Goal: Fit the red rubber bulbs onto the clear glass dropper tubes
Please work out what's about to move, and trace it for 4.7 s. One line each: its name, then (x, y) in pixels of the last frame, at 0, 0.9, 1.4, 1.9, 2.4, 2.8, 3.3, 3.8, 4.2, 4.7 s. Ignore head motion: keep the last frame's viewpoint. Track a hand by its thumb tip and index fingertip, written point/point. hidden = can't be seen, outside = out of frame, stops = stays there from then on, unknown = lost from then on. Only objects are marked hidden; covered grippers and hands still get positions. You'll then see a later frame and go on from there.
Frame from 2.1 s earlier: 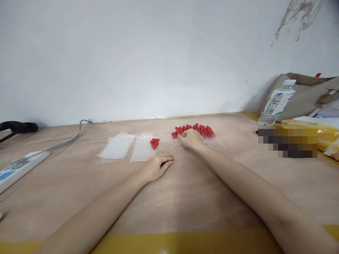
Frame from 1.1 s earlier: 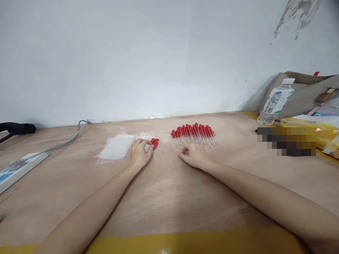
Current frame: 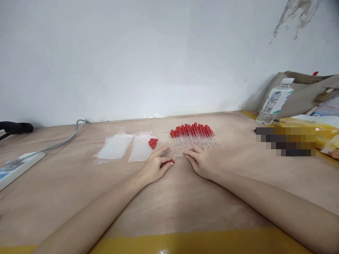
red rubber bulb: (172, 162) (168, 156) (168, 158) (168, 162) (169, 163) (183, 139) (175, 128) hidden hidden hidden
clear glass dropper tube: (181, 155) (179, 160) (180, 158) (180, 161) (180, 163) (191, 144) (178, 136) hidden hidden hidden
left hand: (172, 163)/(174, 159) (171, 158)/(172, 159) (172, 161)/(174, 158) (173, 163)/(174, 162) (174, 164)/(175, 163) (157, 151)/(154, 140) (157, 151)/(155, 144) (153, 146)/(154, 148) (153, 149)/(153, 148) (152, 147)/(151, 147)
right hand: (189, 156)/(183, 154) (184, 162)/(179, 162) (187, 158)/(181, 157) (184, 161)/(183, 163) (180, 162)/(182, 166) (194, 145)/(192, 148) (178, 135)/(180, 140) (173, 137)/(174, 140) (174, 146)/(175, 151) (191, 161)/(188, 157)

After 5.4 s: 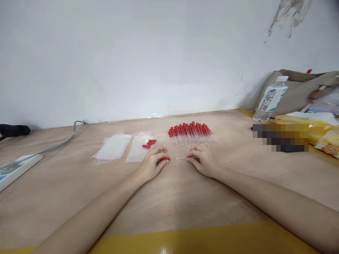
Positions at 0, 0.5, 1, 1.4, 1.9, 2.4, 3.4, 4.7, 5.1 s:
red rubber bulb: (165, 159) (169, 157) (168, 157) (171, 162) (177, 165) (167, 157) (171, 163) (178, 141) (175, 124)
clear glass dropper tube: (182, 159) (180, 158) (180, 158) (180, 161) (183, 163) (180, 156) (180, 161) (185, 149) (178, 131)
left hand: (168, 160)/(170, 159) (170, 158)/(170, 157) (172, 160)/(174, 158) (173, 163)/(175, 163) (177, 166)/(179, 163) (171, 159)/(172, 157) (174, 164)/(174, 165) (159, 150)/(155, 140) (155, 150)/(151, 142)
right hand: (189, 159)/(188, 160) (188, 158)/(186, 159) (187, 159)/(185, 160) (185, 160)/(182, 162) (185, 159)/(183, 161) (187, 157)/(185, 157) (185, 159)/(181, 161) (187, 152)/(186, 152) (178, 132)/(179, 130)

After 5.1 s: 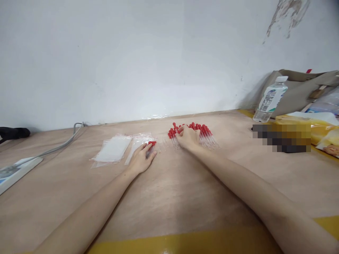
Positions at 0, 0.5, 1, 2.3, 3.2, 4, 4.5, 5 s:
red rubber bulb: hidden hidden (152, 148) (172, 160) (171, 162) (172, 161) (172, 165) (179, 157)
left hand: (155, 152)/(151, 144) (155, 152)/(152, 144) (150, 149)/(153, 149) (172, 161)/(175, 158) (174, 164)/(176, 162) (173, 164)/(175, 159) (176, 168)/(178, 165) (172, 164)/(176, 156)
right hand: (178, 133)/(179, 132) (167, 140)/(168, 143) (186, 158)/(186, 160) (188, 161)/(183, 160) (186, 165)/(181, 164) (185, 161)/(182, 160) (183, 164)/(179, 166) (191, 154)/(189, 156)

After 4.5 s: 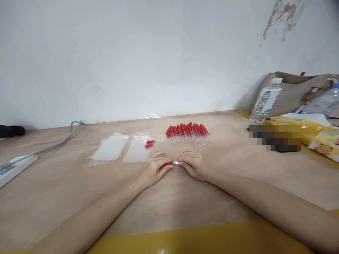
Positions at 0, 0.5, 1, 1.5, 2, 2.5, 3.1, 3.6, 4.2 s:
red rubber bulb: (169, 164) (176, 156) (182, 128) hidden hidden hidden hidden hidden hidden
clear glass dropper tube: (178, 163) (185, 155) (185, 135) hidden hidden hidden hidden hidden hidden
red rubber bulb: (149, 146) (149, 146) (149, 146) (149, 146) (149, 146) (148, 148) (151, 149) (166, 160) (169, 160)
clear glass dropper tube: hidden hidden hidden hidden hidden hidden (178, 155) (177, 162) (177, 159)
left hand: (173, 166)/(175, 164) (169, 162)/(173, 155) (173, 168)/(178, 162) (173, 167)/(178, 162) (151, 149)/(150, 144) (151, 149)/(150, 148) (153, 150)/(153, 148) (170, 162)/(171, 160) (171, 161)/(172, 159)
right hand: (180, 163)/(176, 165) (187, 153)/(186, 155) (184, 131)/(186, 136) (168, 139)/(168, 139) (163, 155)/(157, 149) (177, 168)/(172, 160) (174, 162)/(177, 155) (184, 162)/(180, 164) (182, 159)/(178, 160)

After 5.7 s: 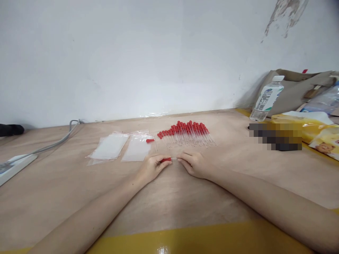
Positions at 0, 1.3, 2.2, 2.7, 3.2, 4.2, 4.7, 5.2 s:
red rubber bulb: (150, 140) (150, 140) (151, 141) (153, 142) (152, 147) (168, 160) (169, 159) (170, 163)
clear glass dropper tube: hidden hidden hidden (165, 153) (179, 162) (179, 158) (178, 160) (178, 163)
left hand: (171, 162)/(172, 158) (169, 160)/(169, 151) (155, 151)/(154, 143) (155, 150)/(153, 144) (152, 148)/(156, 147) (170, 161)/(172, 159) (170, 160)/(172, 161) (171, 163)/(174, 165)
right hand: (181, 160)/(176, 159) (181, 160)/(182, 162) (164, 137)/(168, 140) (171, 154)/(171, 157) (184, 162)/(179, 162) (185, 159)/(182, 159) (183, 161)/(181, 162) (182, 160)/(181, 164)

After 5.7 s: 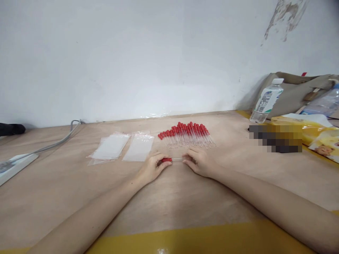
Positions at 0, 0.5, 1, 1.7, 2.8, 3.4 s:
clear plastic zip bag: (139, 147) (139, 147) (139, 147) (139, 145) (186, 160) (190, 158)
left hand: (172, 162)/(172, 160) (172, 165)/(174, 163) (166, 157)/(165, 149) (143, 148)/(139, 143) (155, 144)/(154, 141) (162, 136)/(157, 137)
right hand: (184, 161)/(183, 160) (183, 161)/(183, 162) (183, 160)/(184, 164) (171, 136)/(175, 142) (183, 178)/(176, 157) (184, 170)/(176, 158)

